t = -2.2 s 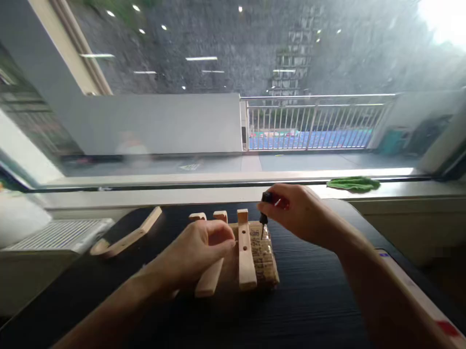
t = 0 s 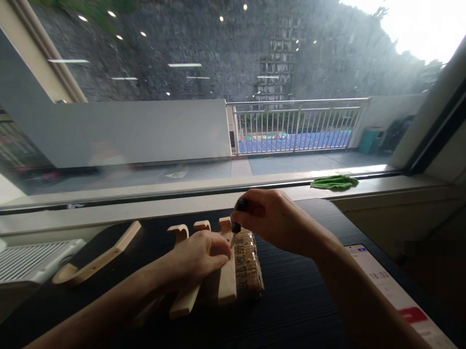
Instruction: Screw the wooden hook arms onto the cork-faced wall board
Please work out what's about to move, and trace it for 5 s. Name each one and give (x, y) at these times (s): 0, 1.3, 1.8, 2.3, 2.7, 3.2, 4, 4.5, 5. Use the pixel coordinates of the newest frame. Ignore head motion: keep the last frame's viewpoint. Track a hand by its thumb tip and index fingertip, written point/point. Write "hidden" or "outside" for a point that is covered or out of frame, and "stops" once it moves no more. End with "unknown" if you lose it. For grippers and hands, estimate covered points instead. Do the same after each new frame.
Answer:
small black-handled screwdriver: (238, 219) (223, 228) (219, 230) stops
right hand: (235, 216)/(243, 222) (229, 225)/(211, 215) (224, 233)/(207, 215) (221, 227)/(210, 210) (224, 219)/(209, 210) (226, 218)/(217, 213) (221, 222)/(219, 214) (223, 220)/(206, 212) (216, 225)/(214, 213)

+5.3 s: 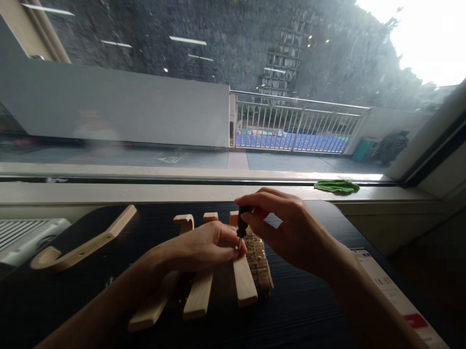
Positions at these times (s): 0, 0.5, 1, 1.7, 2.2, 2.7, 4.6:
left hand: (243, 252)/(245, 264) (238, 250)/(246, 259) (237, 249)/(246, 258) (238, 249)/(246, 260) (237, 241)/(238, 253) (236, 243)/(240, 254) (220, 261)/(209, 274)
right hand: (250, 216)/(237, 208) (244, 216)/(237, 209) (239, 222)/(244, 210) (247, 217)/(235, 203) (251, 214)/(236, 203) (245, 216)/(244, 209) (244, 220)/(240, 209)

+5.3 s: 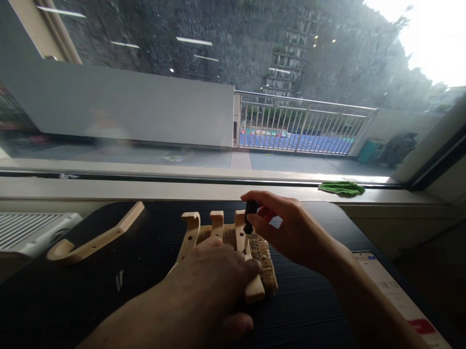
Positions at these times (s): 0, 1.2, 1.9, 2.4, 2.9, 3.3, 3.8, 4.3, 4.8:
cork-faced wall board: (226, 260) (223, 263) (223, 272) stops
wooden hook arm: (215, 254) (213, 260) (212, 271) stops
wooden hook arm: (183, 258) (182, 263) (177, 283) stops
left hand: (244, 311)/(260, 282) (221, 228)/(220, 219) (214, 228)/(214, 211) (231, 223)/(243, 220) (235, 223)/(246, 223) (231, 224)/(243, 215) (232, 225)/(240, 221) (230, 225)/(239, 215) (231, 225)/(238, 226)
right hand: (253, 220)/(239, 202) (250, 217)/(237, 203) (251, 218)/(238, 203) (251, 218)/(237, 202) (249, 220)/(238, 204) (252, 219)/(239, 207) (251, 223)/(235, 211) (249, 223)/(233, 207) (245, 225)/(233, 204)

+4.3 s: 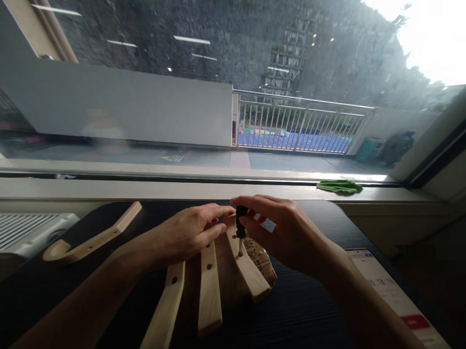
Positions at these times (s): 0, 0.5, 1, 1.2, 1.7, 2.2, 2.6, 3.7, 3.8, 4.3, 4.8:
left hand: (227, 223)/(237, 214) (229, 224)/(235, 225) (227, 225)/(238, 214) (227, 224)/(238, 218) (227, 225)/(238, 218) (228, 225)/(239, 218) (227, 225)/(238, 219) (227, 225)/(238, 213) stops

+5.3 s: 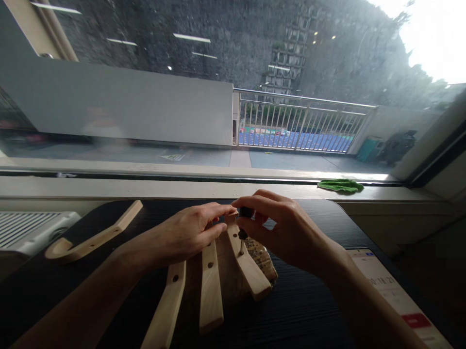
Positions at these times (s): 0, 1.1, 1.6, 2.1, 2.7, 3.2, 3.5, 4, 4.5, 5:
right hand: (243, 224)/(232, 210) (249, 223)/(230, 209) (246, 221)/(232, 210) (250, 220)/(234, 215) (244, 223)/(232, 209) (239, 224)/(243, 214) (250, 219)/(234, 217) (248, 216)/(239, 219) (241, 219)/(238, 214) (241, 219)/(243, 209)

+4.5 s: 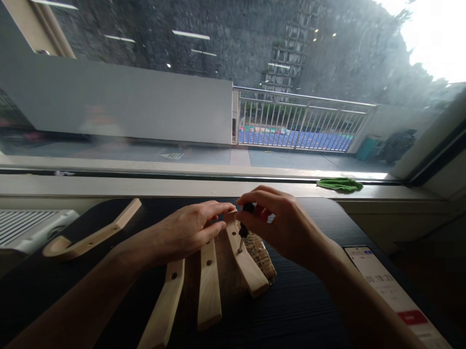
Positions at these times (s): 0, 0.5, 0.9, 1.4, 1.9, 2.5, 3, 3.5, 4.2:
small black-handled screwdriver: (245, 224) (243, 224) (244, 226) (245, 229) (247, 227) (245, 223) (242, 224) (239, 230) (242, 233)
small metal screw: (240, 249) (239, 250) (238, 250) (238, 250) (238, 250) (236, 249) (230, 250) (229, 252) (230, 254)
left hand: (225, 223)/(237, 208) (226, 223)/(238, 209) (227, 221)/(238, 207) (227, 222)/(238, 208) (232, 219)/(241, 210) (232, 215)/(238, 215) stops
right hand: (239, 217)/(237, 212) (239, 217)/(242, 207) (249, 214)/(236, 213) (247, 216)/(234, 218) (243, 213)/(244, 217) (243, 217)/(241, 213) (235, 214)/(259, 221) (244, 226)/(248, 226) (244, 233)/(252, 230)

